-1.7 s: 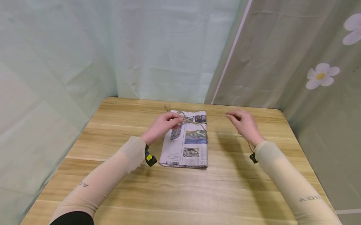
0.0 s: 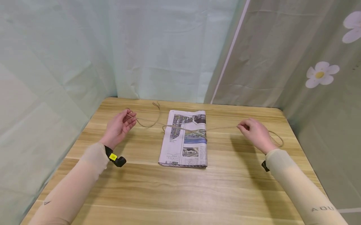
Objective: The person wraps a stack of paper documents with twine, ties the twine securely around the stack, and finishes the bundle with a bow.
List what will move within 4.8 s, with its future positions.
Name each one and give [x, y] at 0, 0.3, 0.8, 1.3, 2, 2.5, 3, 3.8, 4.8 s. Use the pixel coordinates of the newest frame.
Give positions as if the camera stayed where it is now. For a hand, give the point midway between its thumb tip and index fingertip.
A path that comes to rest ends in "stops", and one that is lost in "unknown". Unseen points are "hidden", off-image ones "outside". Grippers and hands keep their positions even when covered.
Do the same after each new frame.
left hand: [123, 111] [120, 120] [114, 127] [131, 127] [163, 136] [153, 135] [153, 137] [159, 136] [163, 148]
right hand: [233, 127] [234, 133] [235, 138] [222, 130] [204, 135] [210, 134] [212, 134] [203, 136] [205, 127]

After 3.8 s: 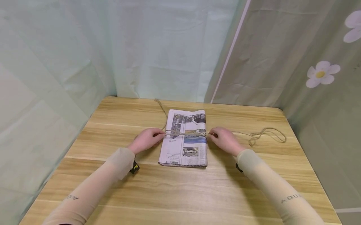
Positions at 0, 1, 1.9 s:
left hand: [159, 136] [163, 149] unknown
right hand: [203, 136] [205, 127] unknown

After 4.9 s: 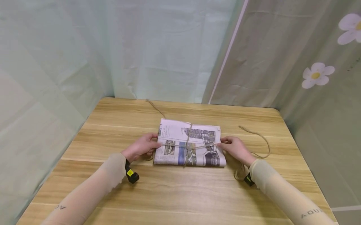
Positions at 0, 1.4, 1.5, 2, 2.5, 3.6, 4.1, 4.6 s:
folded newspaper stack: [190, 143] [194, 136] [193, 138] [189, 149] stops
length of brown twine: [188, 146] [195, 135] [195, 136] [189, 148] stops
left hand: [155, 141] [152, 133] [152, 133] [153, 143] [155, 148] [148, 146] [126, 143] [116, 139]
right hand: [213, 143] [223, 135] [223, 137] [213, 147] [212, 150] [213, 150] [231, 144] [253, 137]

